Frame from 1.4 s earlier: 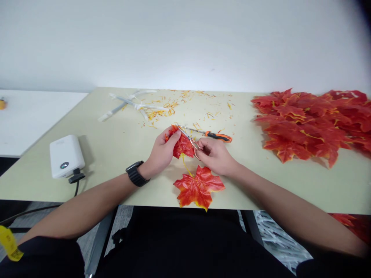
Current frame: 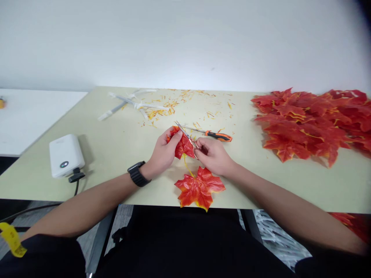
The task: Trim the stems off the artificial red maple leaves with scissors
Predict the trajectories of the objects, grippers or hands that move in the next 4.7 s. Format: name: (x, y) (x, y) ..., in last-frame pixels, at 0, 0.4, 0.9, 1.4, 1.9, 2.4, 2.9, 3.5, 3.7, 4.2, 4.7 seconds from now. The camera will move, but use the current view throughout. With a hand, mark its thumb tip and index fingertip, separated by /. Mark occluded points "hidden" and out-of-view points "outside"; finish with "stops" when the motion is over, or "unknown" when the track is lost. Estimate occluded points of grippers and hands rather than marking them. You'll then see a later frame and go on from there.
red artificial maple sprig with two leaves: (184, 148) (184, 147) (184, 148) (184, 148) (184, 148) (184, 148) (185, 144) (188, 144) (190, 144) (191, 142) (186, 150)
small metal scissors: (190, 138) (190, 138) (190, 139) (190, 139) (189, 138) (189, 138) (201, 128) (206, 124) (204, 124) (208, 120) (199, 127)
left hand: (183, 131)/(182, 138) (183, 131)/(183, 137) (183, 131)/(183, 138) (185, 131)/(183, 139) (184, 129)/(182, 139) (185, 130)/(182, 140) (181, 130)/(181, 134) (187, 134)/(184, 138) (190, 135)/(187, 138) (188, 133)/(187, 139) (182, 126)/(182, 130)
right hand: (195, 151)/(204, 154) (196, 150)/(204, 154) (197, 151)/(205, 153) (197, 151)/(205, 153) (196, 151)/(203, 154) (195, 151)/(203, 154) (200, 138)/(211, 146) (200, 135)/(206, 143) (200, 138)/(206, 142) (202, 133)/(206, 140) (199, 141)/(203, 143)

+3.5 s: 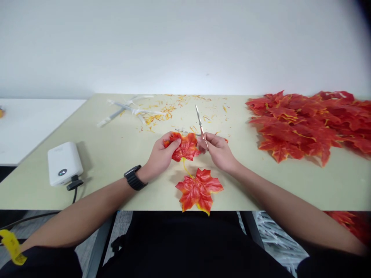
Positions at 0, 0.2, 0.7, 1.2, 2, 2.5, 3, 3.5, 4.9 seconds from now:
red artificial maple sprig with two leaves: (185, 148) (187, 148) (188, 146) (183, 154) (181, 156) (178, 156) (178, 157) stops
small metal scissors: (201, 128) (199, 128) (203, 124) (195, 131) (196, 135) (190, 142) stops
left hand: (183, 139)/(181, 142) (186, 140)/(184, 142) (184, 138)/(184, 143) (179, 130)/(178, 134) (184, 137)/(182, 141) (178, 135)/(177, 140) (179, 136)/(178, 139) (181, 136)/(179, 141) (181, 137)/(179, 143)
right hand: (196, 139)/(202, 147) (196, 141)/(202, 146) (198, 137)/(203, 143) (195, 144)/(199, 147) (197, 144)/(207, 148) (194, 152)/(204, 152) (193, 153)/(203, 153) stops

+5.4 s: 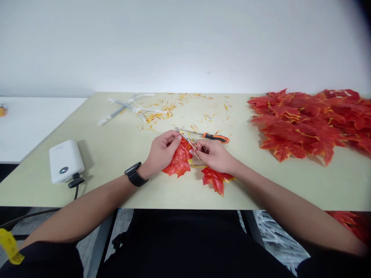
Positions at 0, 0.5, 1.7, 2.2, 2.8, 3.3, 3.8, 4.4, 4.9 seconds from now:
small metal scissors: (190, 143) (194, 136) (190, 141) (191, 142) (191, 142) (192, 143) (192, 144) (192, 144) (194, 142)

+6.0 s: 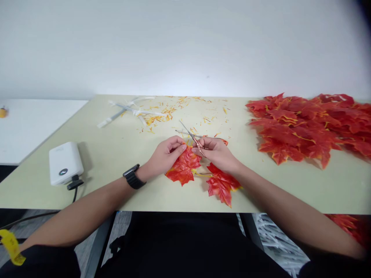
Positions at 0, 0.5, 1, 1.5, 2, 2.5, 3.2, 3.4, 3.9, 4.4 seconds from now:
red artificial maple sprig with two leaves: (184, 165) (185, 166) (180, 158) (179, 158) stops
small metal scissors: (194, 138) (194, 137) (190, 143) (190, 144) stops
left hand: (189, 146)/(185, 149) (193, 150)/(188, 155) (183, 138)/(183, 143) stops

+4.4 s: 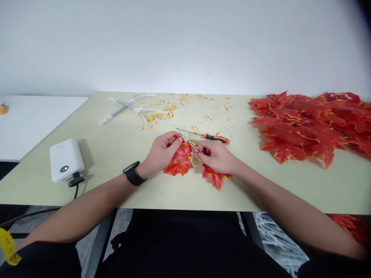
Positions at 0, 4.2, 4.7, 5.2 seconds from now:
red artificial maple sprig with two leaves: (180, 159) (187, 149) (188, 147) (191, 139)
small metal scissors: (191, 144) (204, 129) (205, 128) (213, 126)
right hand: (196, 153)/(206, 156) (200, 141)/(211, 145) (201, 139)/(211, 143) (205, 135)/(215, 138)

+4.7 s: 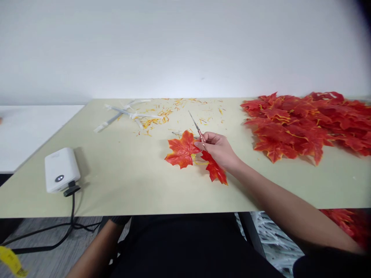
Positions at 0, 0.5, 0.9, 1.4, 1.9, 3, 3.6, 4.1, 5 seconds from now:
red artificial maple sprig with two leaves: (183, 151) (186, 142) (186, 142) (190, 132) (179, 138) (180, 147) (181, 151) (181, 153) (182, 155)
small metal scissors: (199, 131) (206, 129) (206, 125) (213, 123) (197, 131) (191, 141) (193, 142) (193, 144) (197, 145)
right hand: (195, 143)/(206, 146) (199, 138)/(209, 141) (201, 139)/(210, 141) (203, 134)/(213, 139) (194, 142)/(206, 147) (195, 151)/(206, 153) (198, 151)/(209, 151) (198, 153)/(211, 150) (203, 154)/(214, 149)

